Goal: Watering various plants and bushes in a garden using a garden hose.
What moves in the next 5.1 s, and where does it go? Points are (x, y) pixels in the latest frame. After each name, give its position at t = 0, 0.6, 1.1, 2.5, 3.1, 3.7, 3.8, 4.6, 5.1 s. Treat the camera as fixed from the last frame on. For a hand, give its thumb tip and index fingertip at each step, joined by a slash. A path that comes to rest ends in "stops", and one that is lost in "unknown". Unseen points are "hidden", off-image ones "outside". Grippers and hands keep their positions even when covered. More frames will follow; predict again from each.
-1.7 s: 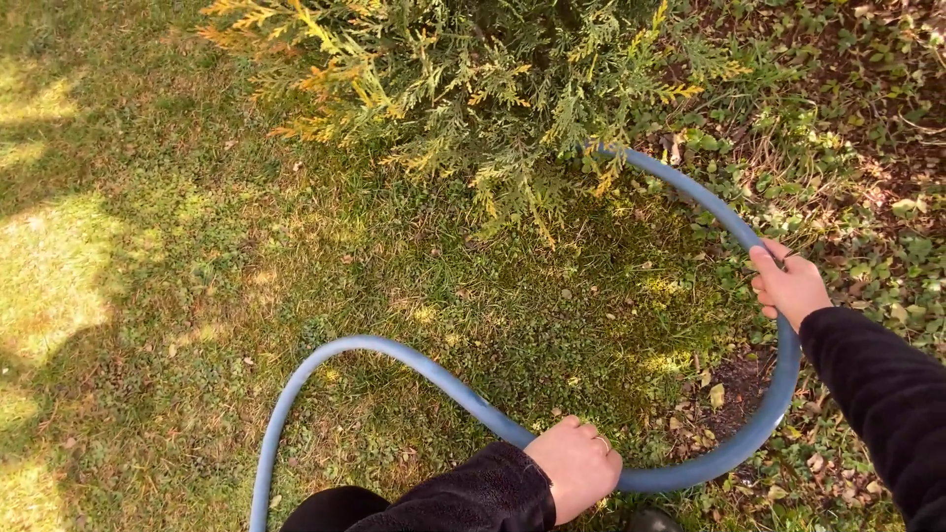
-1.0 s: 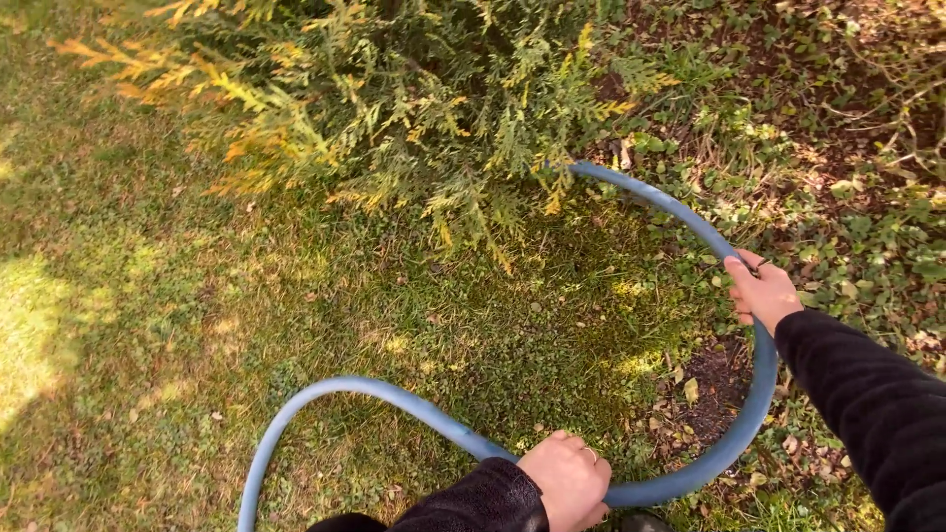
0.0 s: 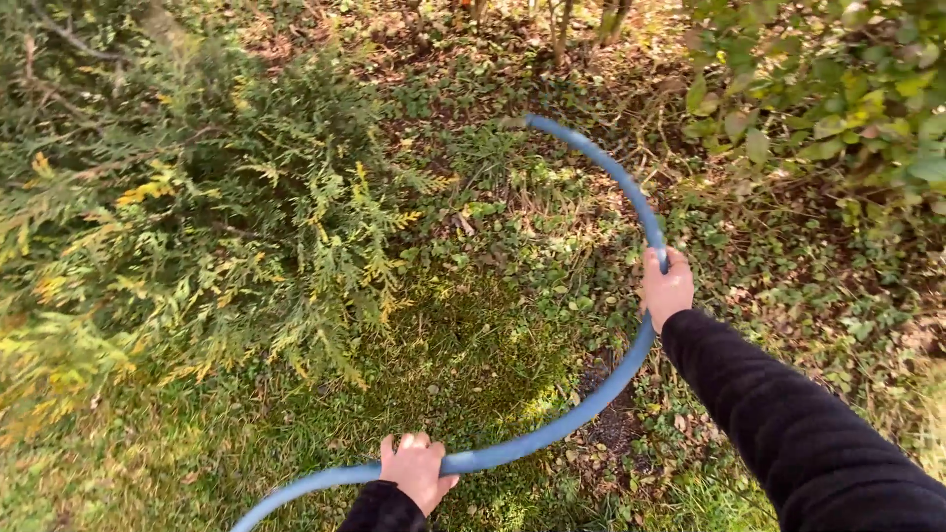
blue garden hose: (576, 418) (646, 469) (732, 476) outside outside (737, 500) (732, 495) (731, 493) (724, 505)
left hand: (458, 476)/(440, 465) (499, 475)/(505, 480) (597, 476)/(565, 466) (606, 504)/(588, 481) (606, 516)/(579, 498) (592, 481)/(570, 471) (588, 477)/(566, 460) (582, 472)/(554, 460) (583, 491)/(561, 465)
right hand: (652, 252)/(647, 259) (783, 342)/(770, 359) (925, 392)/(913, 399) outside outside outside outside outside (934, 391)/(919, 407)

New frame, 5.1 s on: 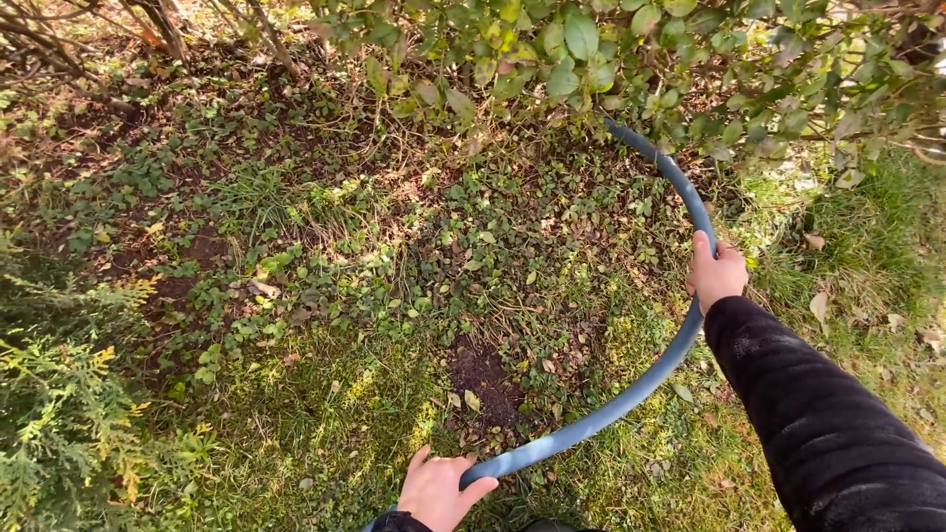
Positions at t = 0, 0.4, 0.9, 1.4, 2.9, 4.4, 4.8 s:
blue garden hose: (606, 415) (598, 418) (587, 413) (582, 393) (618, 417) (614, 420) (596, 391)
left hand: (496, 478)/(474, 461) (494, 492)/(467, 499) (482, 489)/(455, 496) (472, 464)/(447, 464) (496, 466)/(471, 457) (487, 465)/(465, 462) (462, 465)/(458, 440)
right hand: (698, 236)/(695, 254) (664, 227)/(663, 242) (660, 233)/(658, 254) (704, 231)/(701, 244) (762, 296)/(761, 308) (761, 297)/(748, 313) (736, 240)/(733, 256)

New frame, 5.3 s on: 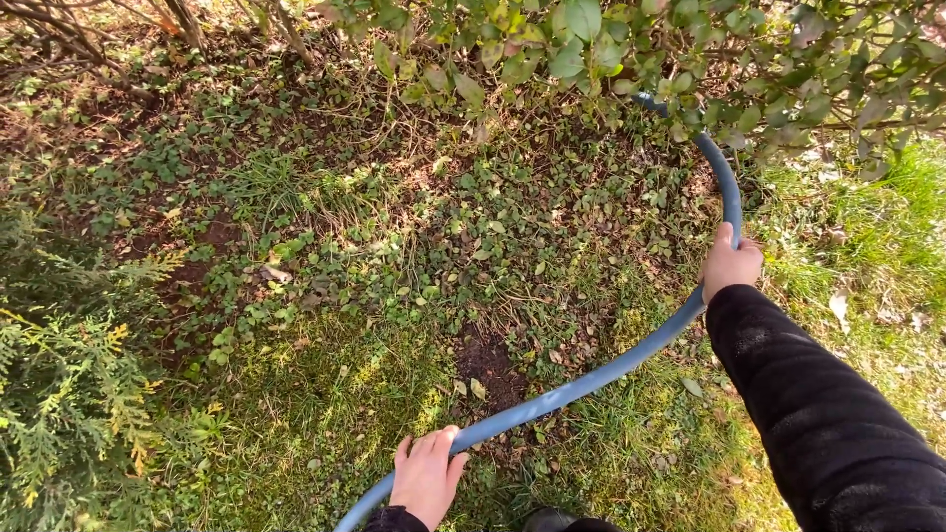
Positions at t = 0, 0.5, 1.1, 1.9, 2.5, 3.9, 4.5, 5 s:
blue garden hose: (594, 378) (575, 377) (560, 386) (551, 394) (548, 405) (515, 420) (497, 429) (499, 425)
left hand: (463, 454)/(457, 432) (452, 455)/(440, 434) (439, 465)/(425, 441) (442, 469)/(415, 447) (434, 475)/(421, 490) (410, 508)/(367, 519) (399, 526)/(344, 504) (389, 503)/(353, 516)
right hand: (726, 227)/(720, 245) (690, 217)/(685, 234) (659, 229)/(654, 241) (651, 235)/(644, 246) (634, 243)/(634, 257) (594, 248)/(591, 268) (576, 263)/(571, 286) (594, 263)/(591, 282)

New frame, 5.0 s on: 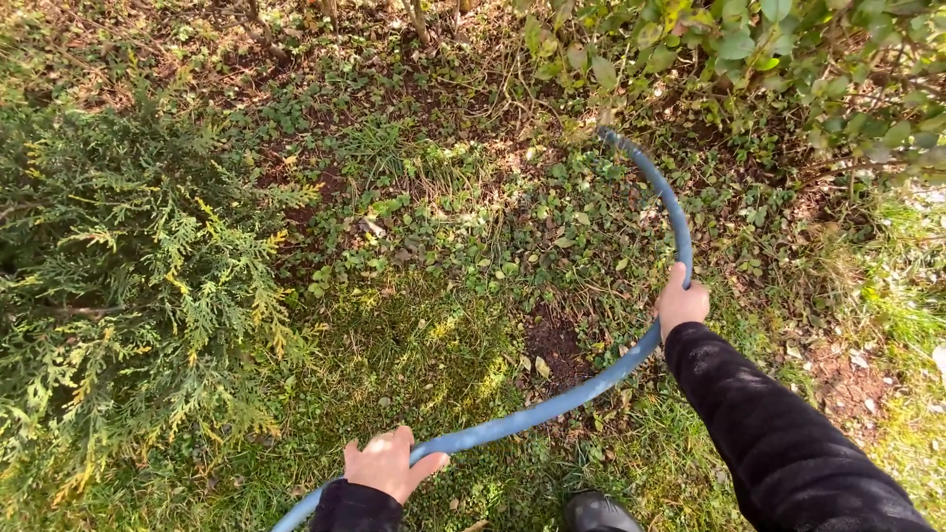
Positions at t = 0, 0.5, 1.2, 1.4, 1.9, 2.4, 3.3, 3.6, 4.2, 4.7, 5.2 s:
blue garden hose: (559, 405) (587, 392) (634, 386) (640, 393) (653, 412) (658, 421) (650, 405) (648, 402) (650, 419) (654, 435) (656, 432)
left hand: (443, 454)/(407, 459) (465, 441)/(436, 442) (507, 422)/(478, 427) (509, 428)/(484, 423) (511, 438)/(498, 428) (514, 439)/(499, 432) (504, 433)/(491, 424) (502, 432)/(493, 423) (505, 437)/(498, 422) stops
right hand: (681, 267)/(672, 286) (731, 259)/(714, 281) (813, 274)/(788, 292) (822, 288)/(799, 302) (852, 322)/(827, 340) (859, 343)/(830, 357) (849, 322)/(824, 341) (845, 316)/(830, 333) (860, 345)/(835, 363) (856, 363)/(838, 372) (862, 361)/(843, 373)

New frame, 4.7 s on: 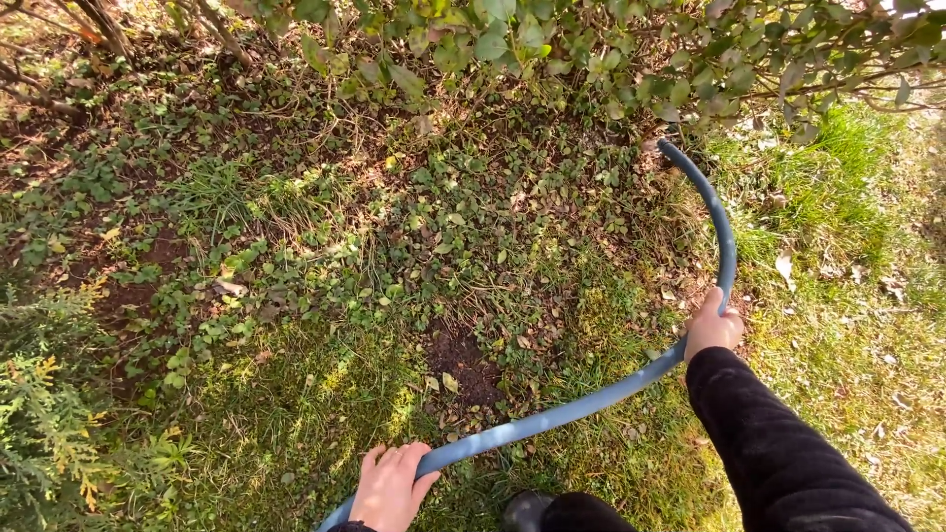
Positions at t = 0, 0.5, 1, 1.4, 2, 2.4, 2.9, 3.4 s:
blue garden hose: (569, 412) (570, 408) (566, 412) (577, 428) (559, 419) (558, 409) (558, 410) (550, 393)
left hand: (437, 472)/(429, 458) (437, 466)/(427, 452) (433, 470)/(423, 461) (440, 498)/(432, 484) (430, 488)/(421, 478) (428, 485)/(418, 473) (427, 485)/(411, 481) (403, 483)/(390, 457)
right hand: (715, 293)/(705, 303) (719, 290)/(708, 304) (698, 286)/(687, 300) (689, 284)/(679, 297) (676, 265)/(670, 277) (675, 254)/(668, 266) (664, 256)/(657, 265) (654, 227)/(658, 241)

